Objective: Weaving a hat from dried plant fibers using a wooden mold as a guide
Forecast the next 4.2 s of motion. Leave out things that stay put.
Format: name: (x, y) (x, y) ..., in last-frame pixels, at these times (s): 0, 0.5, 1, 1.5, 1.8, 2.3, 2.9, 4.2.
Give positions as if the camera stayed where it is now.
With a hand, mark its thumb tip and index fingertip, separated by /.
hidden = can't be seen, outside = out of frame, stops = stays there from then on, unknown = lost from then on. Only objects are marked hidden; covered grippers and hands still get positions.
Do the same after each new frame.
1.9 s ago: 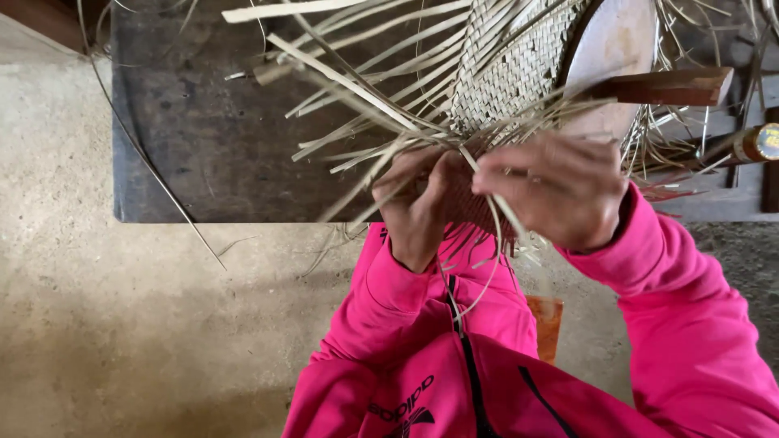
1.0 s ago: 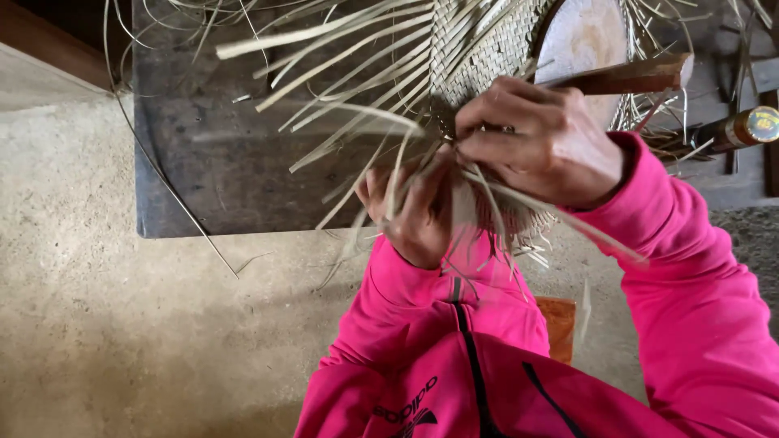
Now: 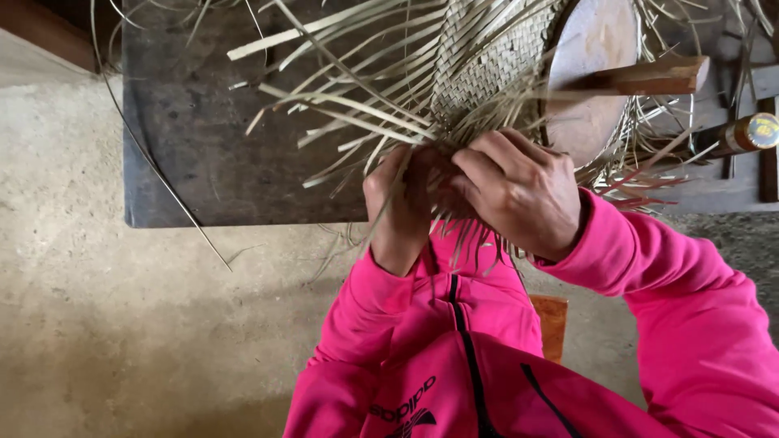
partly woven straw hat: (502, 85) (502, 88) (506, 90) (502, 72) (506, 72) (503, 77) (504, 61) (507, 65)
left hand: (428, 151)/(428, 169) (426, 161)/(439, 147) (433, 149)/(424, 188) (437, 152)/(444, 163) (435, 167)/(441, 157) (437, 158)/(447, 143) (440, 162)/(446, 147) (449, 141)/(447, 162)
right hand: (456, 171)/(461, 163) (452, 137)/(457, 151) (557, 28)/(568, 49) (503, 130)/(447, 136) (476, 123)/(439, 135) (473, 163)/(451, 158) (436, 130)/(443, 133) (482, 102)/(476, 120)

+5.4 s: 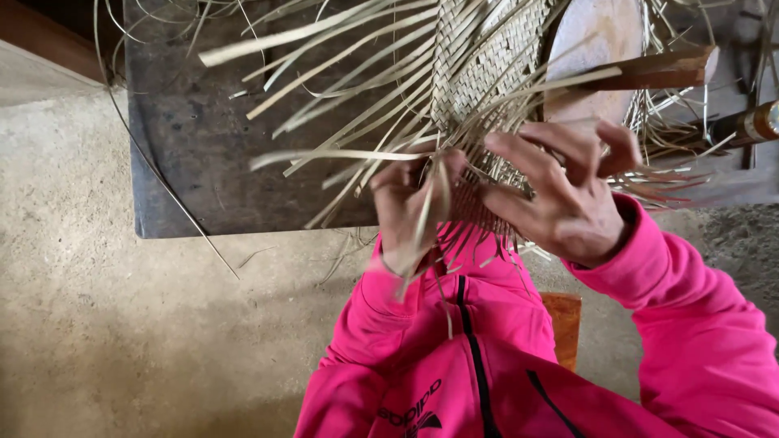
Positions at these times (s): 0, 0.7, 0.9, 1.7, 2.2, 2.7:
partly woven straw hat: (497, 83) (505, 55) stops
left hand: (408, 167)/(419, 158) (464, 168)/(458, 154) (469, 178)/(458, 160) (463, 174)/(461, 165) (452, 174)/(447, 180) (474, 172)/(470, 146)
right hand: (476, 187)/(488, 188) (496, 130)/(458, 136) (484, 163)/(463, 144) (456, 171)/(456, 172) (488, 138)/(498, 138) (500, 145)/(507, 144)

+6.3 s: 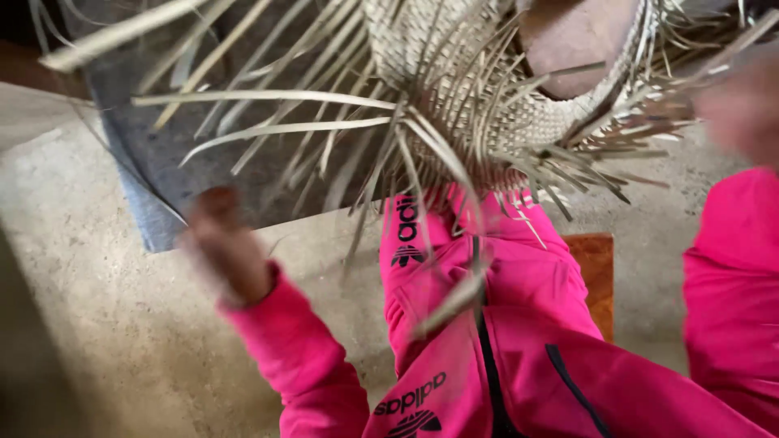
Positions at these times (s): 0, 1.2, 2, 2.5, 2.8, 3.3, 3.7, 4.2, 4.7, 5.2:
partly woven straw hat: (481, 73) (458, 14) (462, 16) (454, 16) (465, 26) outside (461, 12) outside outside (449, 4)
left hand: (218, 204)/(231, 194) (384, 117)/(382, 122) (386, 133)/(392, 140) (383, 123)/(387, 149) (387, 115)/(398, 133) (394, 144)/(393, 124) (391, 122)/(408, 118) (420, 139)/(378, 113) (381, 126)/(398, 112) (386, 101)/(401, 116)

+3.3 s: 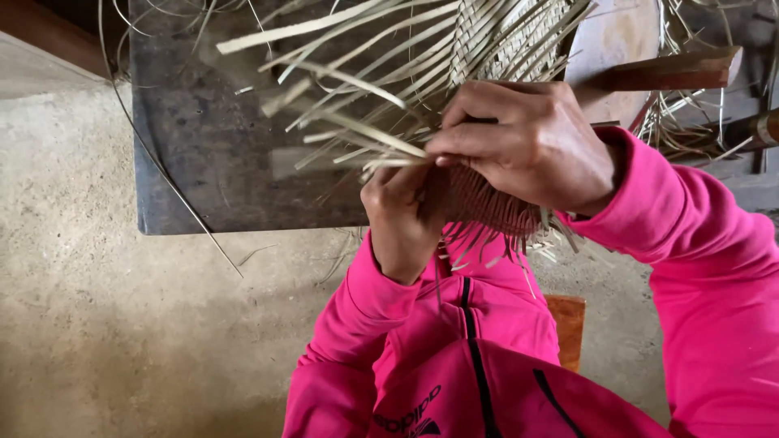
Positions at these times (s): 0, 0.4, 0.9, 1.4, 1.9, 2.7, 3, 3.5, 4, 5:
partly woven straw hat: (514, 67) (513, 80) (515, 54) (512, 49) (505, 72) (504, 44) (506, 47) (505, 53) (507, 69) (508, 74)
left hand: (442, 174)/(446, 157) (446, 155)/(458, 155) (468, 175)/(437, 145) (445, 155)/(457, 148) (445, 137)/(453, 152) (451, 153)/(437, 139) (455, 149)/(451, 139) (449, 140)/(455, 128) (450, 138)/(442, 132) (410, 153)/(413, 135)
right hand: (455, 127)/(437, 143) (481, 154)/(466, 158) (439, 105)/(438, 114) (452, 119)/(453, 128) (493, 160)/(475, 153) (475, 96)/(456, 120) (460, 124)/(453, 133) (487, 115)/(500, 116) (443, 224)/(441, 221) (506, 309)/(446, 285)

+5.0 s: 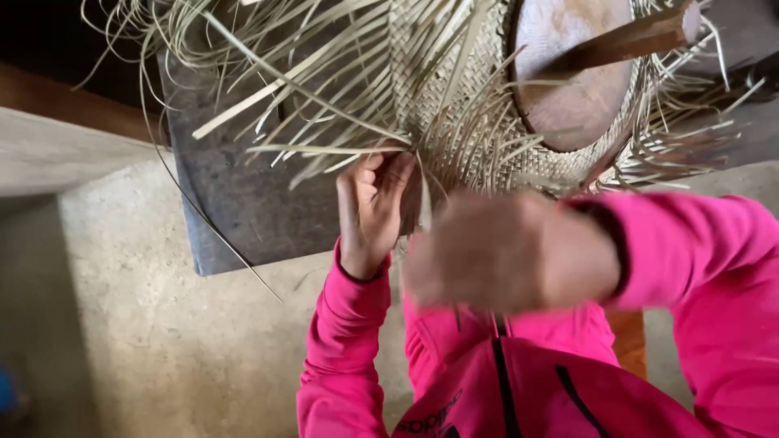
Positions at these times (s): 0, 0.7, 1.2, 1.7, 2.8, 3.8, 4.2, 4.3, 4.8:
partly woven straw hat: (463, 83) (450, 85) (450, 78) (449, 85) (453, 63) (457, 85) (462, 67) (461, 66) (465, 54)
left hand: (386, 174)/(386, 157) (396, 171)/(408, 171) (400, 169)/(407, 154) (409, 164)/(409, 165) (409, 158)/(410, 152) (413, 146)/(397, 183) (429, 155)/(398, 166) (428, 160)/(415, 161) (435, 172)/(434, 161)
right hand: (459, 310)/(410, 294) (429, 169)/(432, 169) (419, 133)/(430, 144) (437, 160)/(422, 160) (392, 120)/(397, 123) (497, 185)/(475, 206) (477, 121)/(417, 142) (461, 126)/(417, 141) (449, 129)/(426, 142)

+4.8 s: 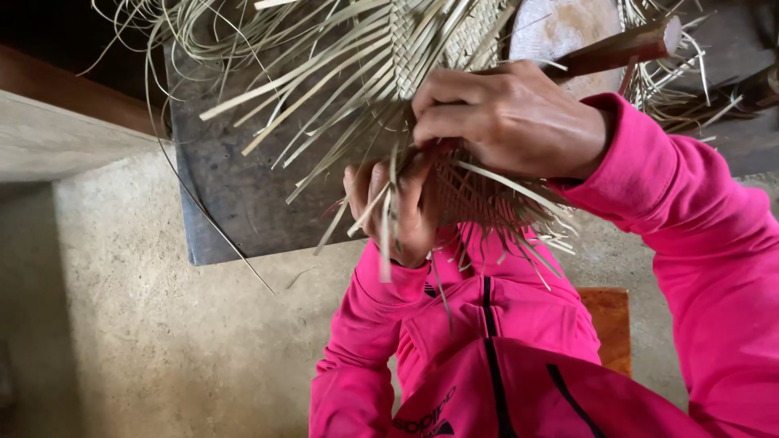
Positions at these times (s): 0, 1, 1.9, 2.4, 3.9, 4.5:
partly woven straw hat: (463, 55) (461, 81) (440, 86) (443, 111) (450, 130) (465, 98)
left hand: (430, 166)/(429, 156) (403, 147)/(404, 149) (400, 155)/(406, 146) (397, 148)/(395, 172) (403, 145)/(410, 146) (419, 142)/(407, 141)
right hand: (445, 126)/(422, 137) (408, 228)/(401, 229) (425, 123)/(421, 140) (466, 164)/(463, 147) (405, 109)/(385, 99) (450, 208)/(458, 212)

